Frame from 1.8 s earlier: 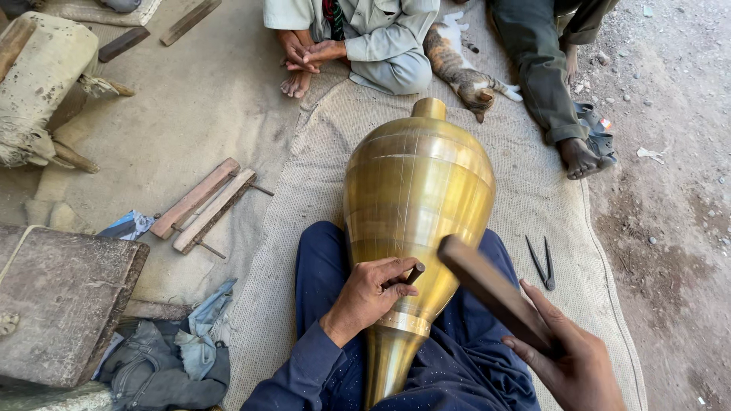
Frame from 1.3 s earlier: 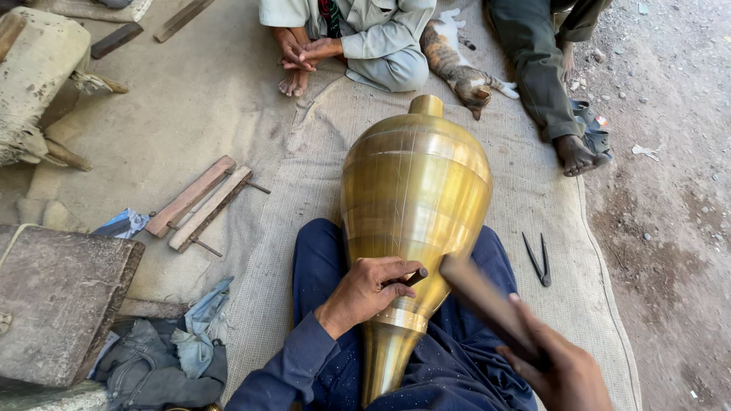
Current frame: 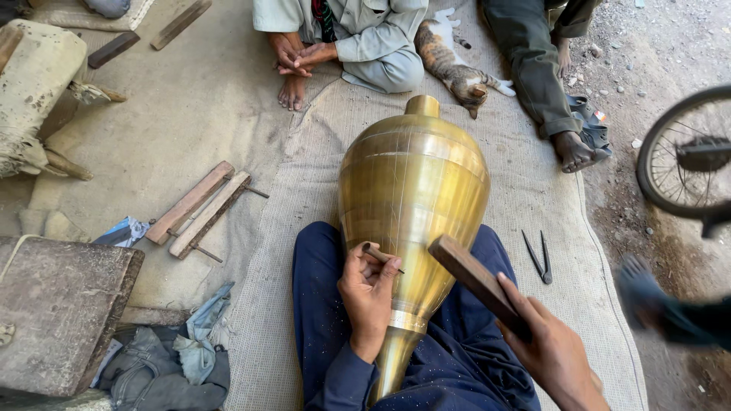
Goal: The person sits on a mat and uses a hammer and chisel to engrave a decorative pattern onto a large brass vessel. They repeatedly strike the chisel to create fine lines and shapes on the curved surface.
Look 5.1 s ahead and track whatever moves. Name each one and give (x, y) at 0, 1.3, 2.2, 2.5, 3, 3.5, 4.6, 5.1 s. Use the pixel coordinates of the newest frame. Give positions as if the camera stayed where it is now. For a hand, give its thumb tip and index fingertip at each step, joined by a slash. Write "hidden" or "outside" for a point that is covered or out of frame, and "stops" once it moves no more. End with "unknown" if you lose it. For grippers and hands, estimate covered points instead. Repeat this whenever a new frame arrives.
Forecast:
long wooden mallet bar: (506, 308) (514, 262) (510, 266) (521, 280) (522, 284) (520, 281) (518, 291) (522, 289)
small metal chisel: (382, 257) (393, 252) (404, 250) (406, 251) (409, 257) (408, 258) (408, 264) (407, 267)
left hand: (398, 259)/(379, 242) (411, 259)/(393, 227) (414, 265)/(406, 235) (416, 267)/(412, 232) (418, 273)/(414, 236) (419, 276)/(415, 243) (416, 283)/(412, 247) (416, 283)/(412, 253)
right hand: (499, 330)/(504, 275) (495, 280)/(459, 227) (502, 291)/(495, 232) (499, 309)/(485, 247) (508, 310)/(495, 248) (509, 305)/(517, 235) (518, 323)/(505, 266) (509, 315)/(503, 259)

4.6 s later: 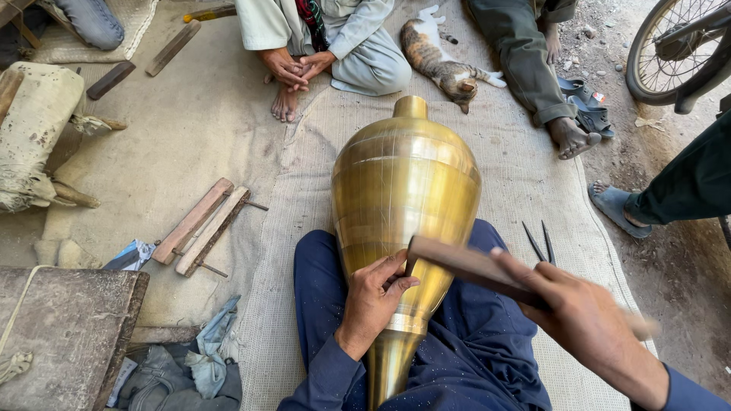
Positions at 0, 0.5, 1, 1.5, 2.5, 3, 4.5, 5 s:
long wooden mallet bar: (522, 284) (525, 282) (521, 278) (532, 286) (518, 312) (521, 275) (532, 269) (515, 272)
small metal chisel: (409, 265) (407, 268) (406, 272) (404, 280) (381, 274) (370, 271) (397, 256) (402, 258)
left hand: (419, 284)/(412, 247) (418, 283)/(412, 254) (417, 286)/(411, 258) (415, 289)/(408, 264) (396, 294)/(389, 273) (385, 273)/(366, 252) (409, 264)/(397, 240) (411, 271)/(402, 238)
right hand: (525, 316)/(506, 260) (514, 309)/(504, 253) (509, 299)/(506, 229) (533, 314)/(507, 267) (505, 336)/(486, 264) (506, 294)/(485, 241) (504, 284)/(480, 237) (506, 298)/(499, 235)

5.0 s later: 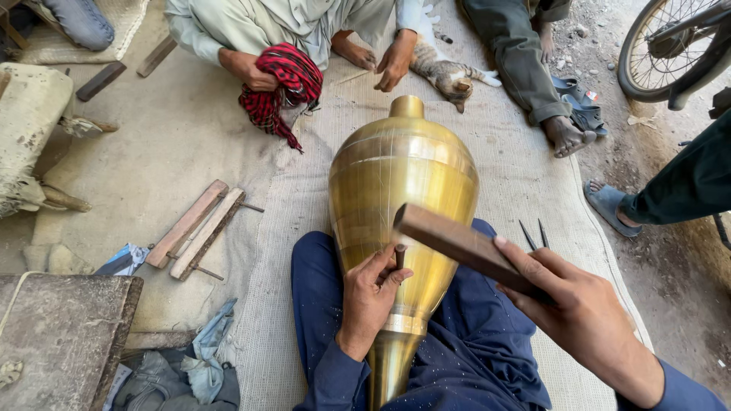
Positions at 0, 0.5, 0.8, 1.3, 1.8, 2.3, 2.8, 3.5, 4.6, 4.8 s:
long wooden mallet bar: (514, 272) (527, 291) (521, 285) (518, 295) (531, 305) (516, 300) (528, 307) (527, 307) (521, 310) (534, 296)
small metal chisel: (400, 258) (402, 265) (403, 266) (404, 267) (404, 275) (401, 273) (401, 281) hidden (417, 256) (422, 256)
left hand: (409, 271)/(400, 238) (414, 276)/(408, 246) (414, 278)/(407, 247) (411, 280)/(406, 250) (416, 285)/(408, 254) (408, 282)/(404, 254) (411, 290)/(401, 261) (405, 291)/(396, 269) (417, 271)/(426, 243) (421, 274)/(430, 246)
right hand: (504, 297)/(497, 234) (508, 316)/(485, 258) (503, 310)/(493, 252) (515, 318)/(502, 254) (516, 329)/(490, 274) (509, 325)/(504, 262) (510, 329)/(482, 275) (514, 327)/(476, 284) (497, 321)/(521, 271) (503, 304)/(530, 257)

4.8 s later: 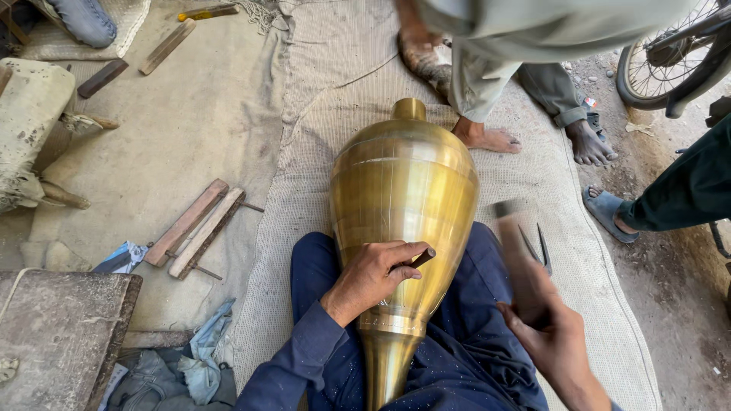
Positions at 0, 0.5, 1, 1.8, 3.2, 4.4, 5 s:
long wooden mallet bar: (532, 300) (523, 289) (514, 281) (527, 296) (526, 307) (526, 325) (527, 342)
small metal chisel: (421, 258) (412, 257) (405, 258) (403, 270) (407, 276) (411, 285) (418, 293)
left hand: (420, 276)/(430, 248) (417, 274)/(418, 243) (413, 275)/(407, 245) (413, 282)/(409, 250) (415, 290)/(410, 261) (415, 297)/(418, 270) (416, 307)/(427, 282)
right hand: (502, 308)/(529, 261) (515, 314)/(507, 260) (509, 307)/(504, 239) (518, 316)/(501, 267) (505, 321)/(529, 253) (511, 352)/(510, 297) (512, 360)/(525, 306)

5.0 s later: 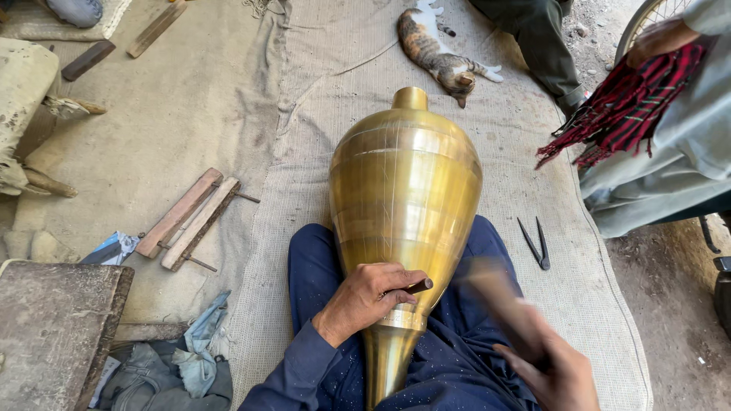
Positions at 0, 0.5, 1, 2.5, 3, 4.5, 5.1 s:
long wooden mallet bar: (524, 335) (505, 319) (508, 316) (518, 322) (542, 307) (511, 258) (496, 274)
small metal chisel: (417, 287) (331, 294) (336, 310) (360, 355) (317, 321) (369, 302) (373, 314)
left hand: (414, 300)/(426, 276) (340, 290)/(328, 277) (347, 312)/(344, 303) (415, 376)/(361, 344) (320, 315)/(318, 305) (388, 299)/(371, 288) (394, 301)/(383, 305)
right hand: (508, 353)/(523, 299) (485, 326)/(506, 297) (487, 313)/(502, 299) (491, 314)/(505, 301) (517, 308)/(531, 299) (492, 276)/(444, 236) (459, 293)/(392, 260)

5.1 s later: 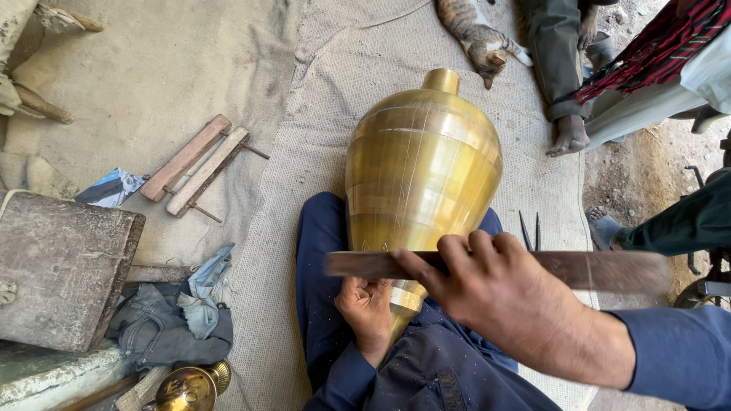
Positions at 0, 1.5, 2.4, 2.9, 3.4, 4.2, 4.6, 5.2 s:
long wooden mallet bar: (497, 268) (515, 286) (515, 285) (488, 255) (499, 261) (508, 313) (509, 311) (485, 269)
small metal chisel: (368, 281) (399, 254) (414, 259) (382, 255) (385, 249) (423, 263) (377, 251) hidden
left hand: (390, 272)/(378, 274) (404, 270)/(406, 242) (415, 274)/(423, 248) (398, 259)/(389, 258) (400, 258)/(386, 236) (417, 275)/(434, 253) (393, 255)/(378, 239) (395, 261)/(382, 245)
right hand: (459, 280)/(401, 241) (498, 301)/(494, 241) (504, 306)/(512, 257) (490, 281)/(463, 222) (489, 283)/(491, 216) (487, 328)/(519, 284) (484, 321)/(497, 268) (488, 283)/(431, 247)

